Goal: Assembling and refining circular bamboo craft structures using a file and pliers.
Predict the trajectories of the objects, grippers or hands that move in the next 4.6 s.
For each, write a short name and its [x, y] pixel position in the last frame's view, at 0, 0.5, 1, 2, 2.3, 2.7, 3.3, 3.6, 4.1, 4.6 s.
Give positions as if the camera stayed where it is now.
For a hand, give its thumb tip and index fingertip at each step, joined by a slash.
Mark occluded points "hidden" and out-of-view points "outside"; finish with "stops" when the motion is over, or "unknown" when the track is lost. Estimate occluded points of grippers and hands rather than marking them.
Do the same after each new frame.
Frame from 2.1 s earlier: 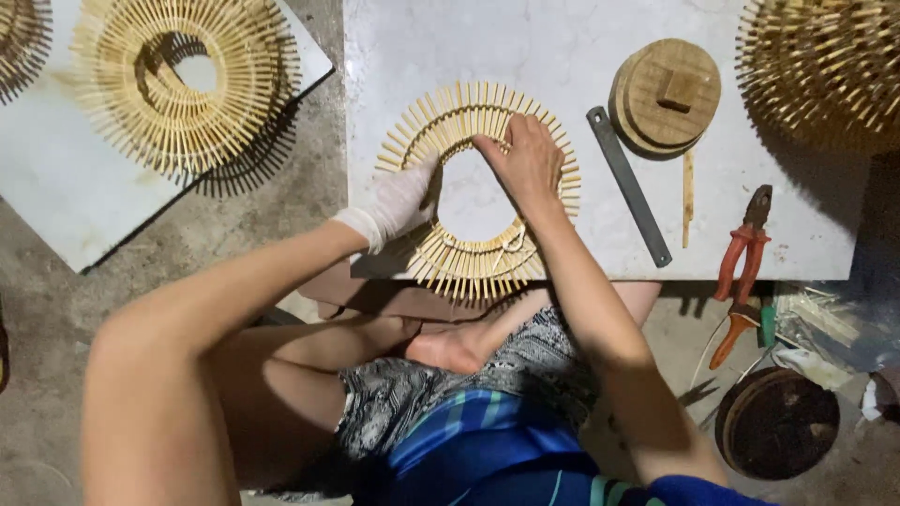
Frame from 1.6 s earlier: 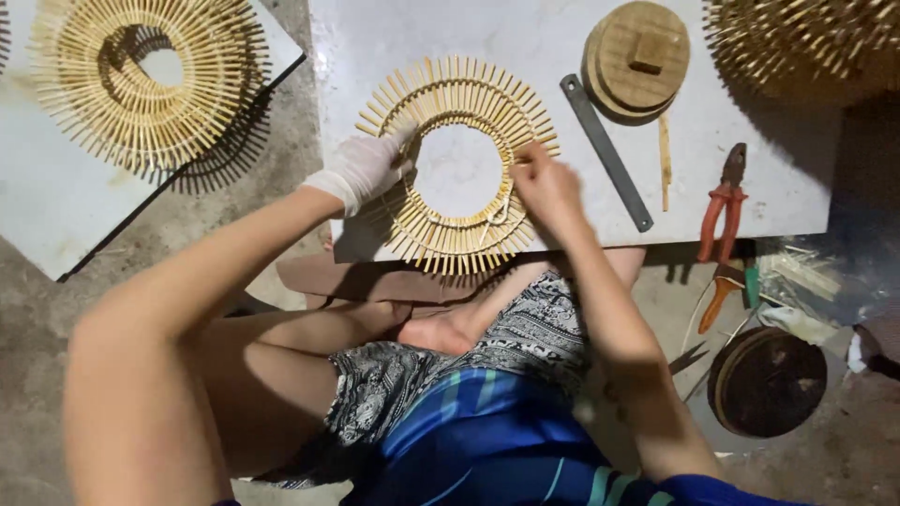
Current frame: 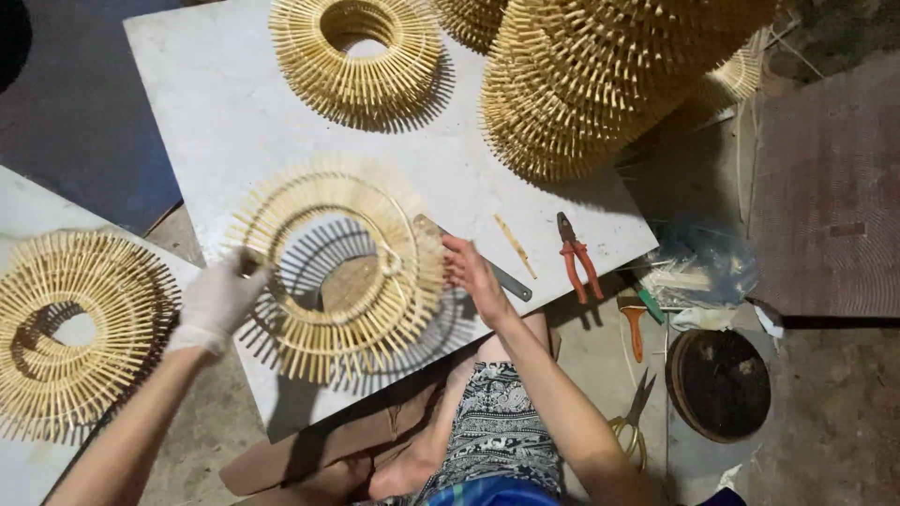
circular bamboo spoke ring: [337, 270] [365, 300] [368, 306] [367, 292] [368, 300] [342, 307] [317, 306] [318, 305] stops
round wooden mold with square knob: [353, 287] [353, 287] [353, 287] [362, 297] [366, 302] [332, 314] [315, 308] [314, 306] [319, 313] [322, 316]
flat gray metal file: [478, 261] [478, 261] [478, 261] [478, 261] [478, 261] [478, 261] [469, 246] [468, 249] [446, 317] [439, 311]
left hand: [269, 267]/[257, 268] [317, 309]/[299, 304] [316, 310]/[302, 308] [385, 319]/[359, 274] [387, 321]/[361, 278] [342, 325]/[339, 286] [345, 313]/[306, 284] [341, 305]/[302, 277] [355, 314]/[315, 272] [354, 316]/[316, 275]
right hand: [458, 257]/[440, 245] [447, 296]/[459, 268] [446, 295]/[453, 268] [406, 261]/[432, 213] [403, 267]/[429, 219] [446, 277]/[466, 248] [482, 256]/[490, 248] [481, 262]/[480, 262] [441, 304]/[434, 272] [436, 288]/[429, 260]

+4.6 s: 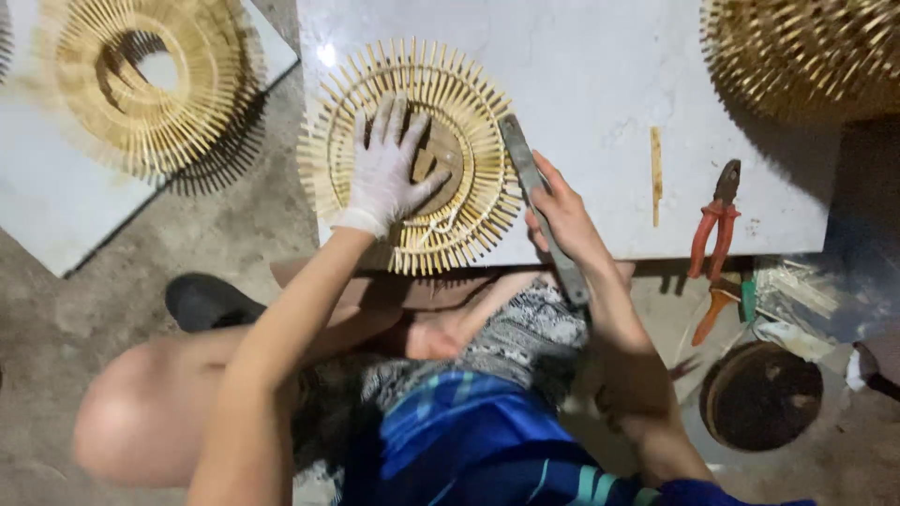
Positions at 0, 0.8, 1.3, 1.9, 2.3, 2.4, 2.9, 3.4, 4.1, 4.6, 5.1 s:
circular bamboo spoke ring: [412, 156] [411, 162] [410, 156] [410, 160] [415, 164] [419, 155] [433, 180] [432, 187] [431, 175] [423, 175] [421, 167]
round wooden mold with square knob: [418, 162] [414, 166] [414, 157] [416, 160] [419, 164] [420, 153] [434, 181] [434, 181] [430, 175] [423, 175] [422, 169]
flat gray metal file: [543, 211] [563, 200] [578, 206] [551, 234] [614, 175] [615, 161] [610, 171] [610, 171] [610, 171] [610, 171] [618, 166]
left hand: [444, 175]/[422, 111] [440, 181]/[414, 107] [442, 172]/[402, 99] [450, 179]/[427, 112] [449, 191]/[447, 120] [452, 184]/[431, 122] [414, 115]/[398, 88] [429, 100]/[396, 96] [349, 186]/[326, 135] [356, 171]/[329, 104] [438, 185]/[428, 131]
right hand: [547, 183]/[551, 147] [552, 179]/[549, 141] [568, 189]/[566, 151] [548, 213]/[552, 177] [603, 174]/[628, 142] [601, 172]/[623, 141] [504, 110]/[513, 105] [442, 96]/[465, 99] [512, 183]/[534, 152] [553, 177]/[579, 160] [619, 163]/[625, 161]

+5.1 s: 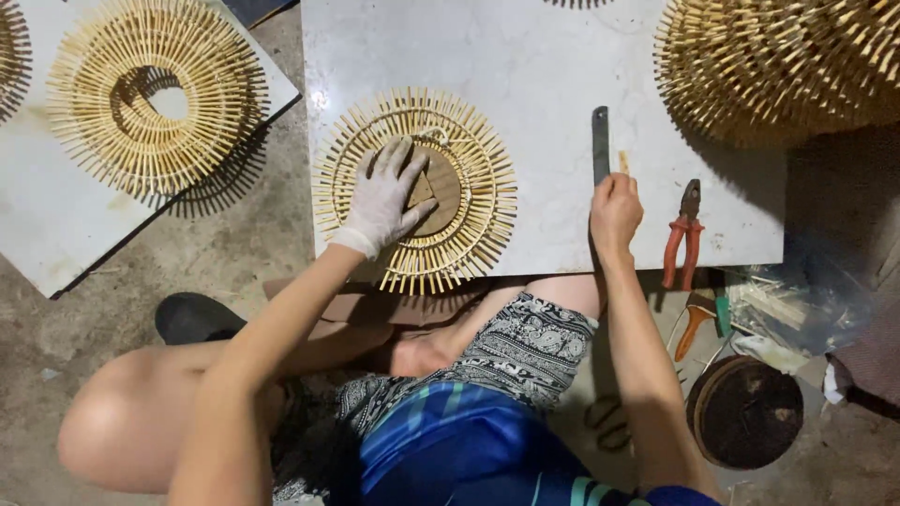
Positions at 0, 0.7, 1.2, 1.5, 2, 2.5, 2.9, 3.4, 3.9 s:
circular bamboo spoke ring: [416, 190] [410, 193] [405, 187] [401, 181] stops
flat gray metal file: [602, 183] [543, 240] [556, 244] [512, 233] [515, 235] [513, 265] [535, 229] [526, 258] [528, 262]
left hand: [433, 206]/[422, 156] [439, 205]/[426, 153] [436, 193]/[417, 144] [427, 178]/[399, 132] [435, 187]/[414, 123] [438, 188]/[411, 124] [439, 192]/[412, 127] [436, 193]/[406, 122] [437, 191]/[404, 122]
right hand: [602, 181]/[607, 179] [536, 224]/[542, 194] [544, 232]/[551, 192] [529, 246]/[514, 204] [519, 232]/[511, 205] [504, 261]/[500, 241] [515, 237]/[512, 220] [511, 251]/[509, 236] [506, 261]/[510, 247]

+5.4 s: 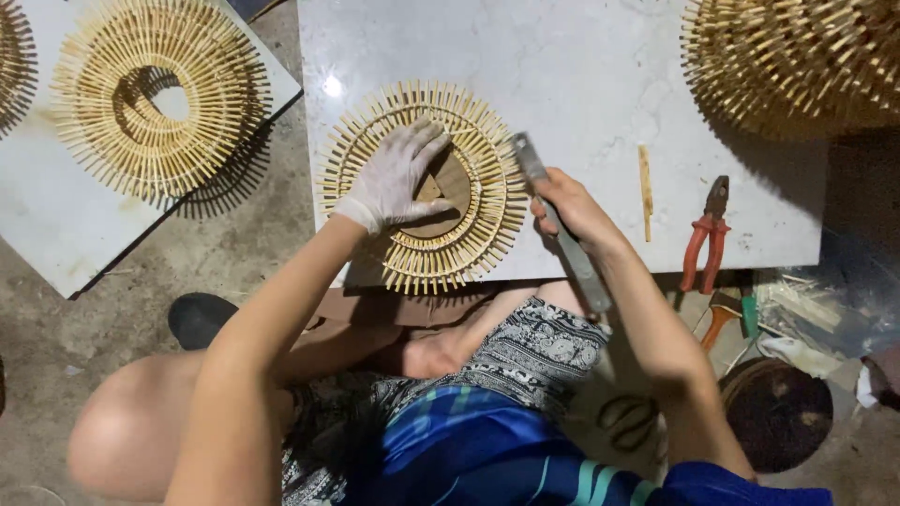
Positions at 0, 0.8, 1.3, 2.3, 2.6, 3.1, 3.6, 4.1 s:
circular bamboo spoke ring: [422, 187] [434, 208] [430, 188] [425, 186] [426, 184] [427, 188] [419, 174] [423, 177]
round wooden mold with square knob: [426, 191] [438, 210] [435, 190] [430, 187] [430, 186] [431, 190] [423, 174] [429, 178]
flat gray metal file: [562, 224] [578, 269] [563, 268] [568, 248] [554, 261] [557, 230] [575, 223] [550, 244]
left hand: [451, 206]/[441, 132] [466, 228]/[458, 153] [464, 203]/[442, 139] [458, 198]/[436, 139] [458, 197]/[435, 137] [459, 201]/[437, 141] [453, 181]/[417, 124] [460, 194]/[447, 131]
right hand: [530, 186]/[521, 188] [573, 222]/[573, 201] [552, 223]/[554, 191] [548, 210]/[548, 180] [556, 217]/[559, 188] [551, 184]/[554, 152] [558, 181]/[556, 149] [542, 199]/[538, 169]

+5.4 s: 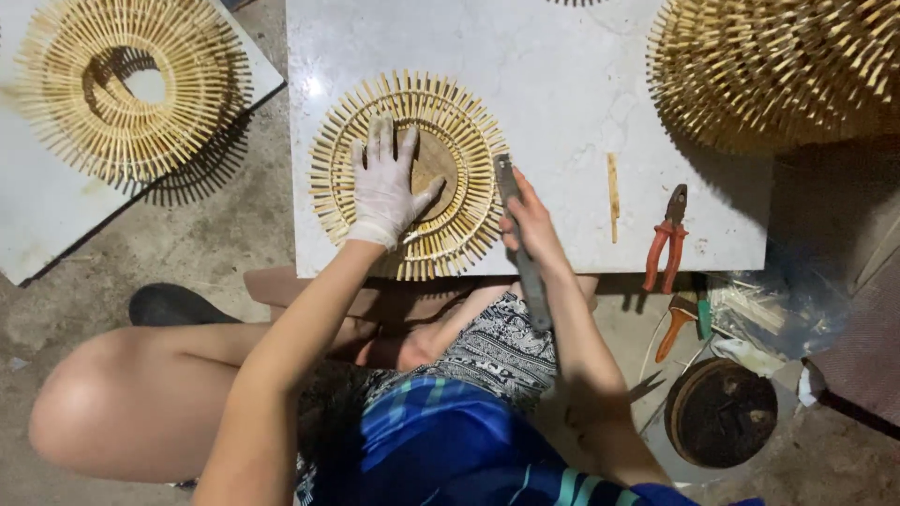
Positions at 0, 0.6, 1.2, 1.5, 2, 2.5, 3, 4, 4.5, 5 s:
flat gray metal file: [523, 243] [548, 236] [548, 202] [529, 212] [546, 243] [538, 226] [547, 259] [548, 230] [536, 253] [537, 254]
left hand: [440, 183]/[410, 127] [443, 195]/[415, 128] [443, 192]/[424, 134] [441, 194]/[424, 137] [447, 194]/[427, 136] [447, 192]/[429, 138] [432, 212]/[430, 144] [438, 193]/[413, 134] [436, 195]/[422, 136] [443, 196]/[423, 134]
right hand: [530, 194]/[540, 165] [543, 187]/[547, 159] [524, 162]/[522, 132] [524, 162]/[526, 134] [528, 204]/[528, 176] [511, 187]/[509, 157] [540, 214]/[544, 181] [532, 193]/[530, 163] [521, 217]/[527, 182] [525, 215]/[531, 181]

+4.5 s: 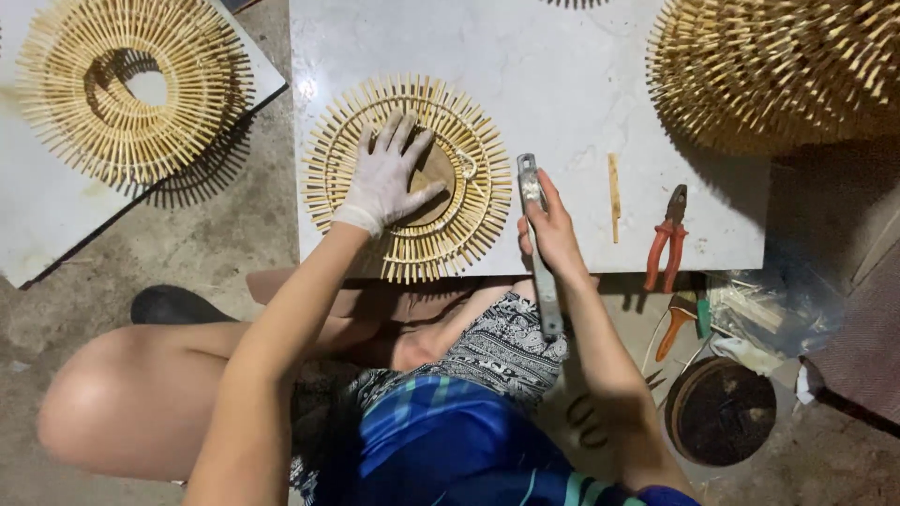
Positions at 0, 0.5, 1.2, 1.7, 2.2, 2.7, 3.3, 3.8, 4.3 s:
flat gray metal file: [540, 247] [540, 249] [534, 254] [528, 239] [548, 237] [557, 216] [529, 200] [540, 256] [533, 258]
left hand: [440, 189]/[427, 130] [448, 190]/[428, 128] [445, 198]/[432, 134] [448, 198]/[431, 135] [435, 191]/[416, 124] [437, 188]/[415, 127] [441, 187]/[418, 131] [437, 183]/[405, 125] [438, 178]/[390, 131]
right hand: [525, 212]/[531, 177] [529, 210]/[535, 176] [536, 212]/[548, 179] [525, 200]/[534, 168] [533, 224]/[529, 182] [527, 198]/[515, 161] [508, 167]/[506, 132] [522, 214]/[525, 181] [521, 218]/[526, 186]

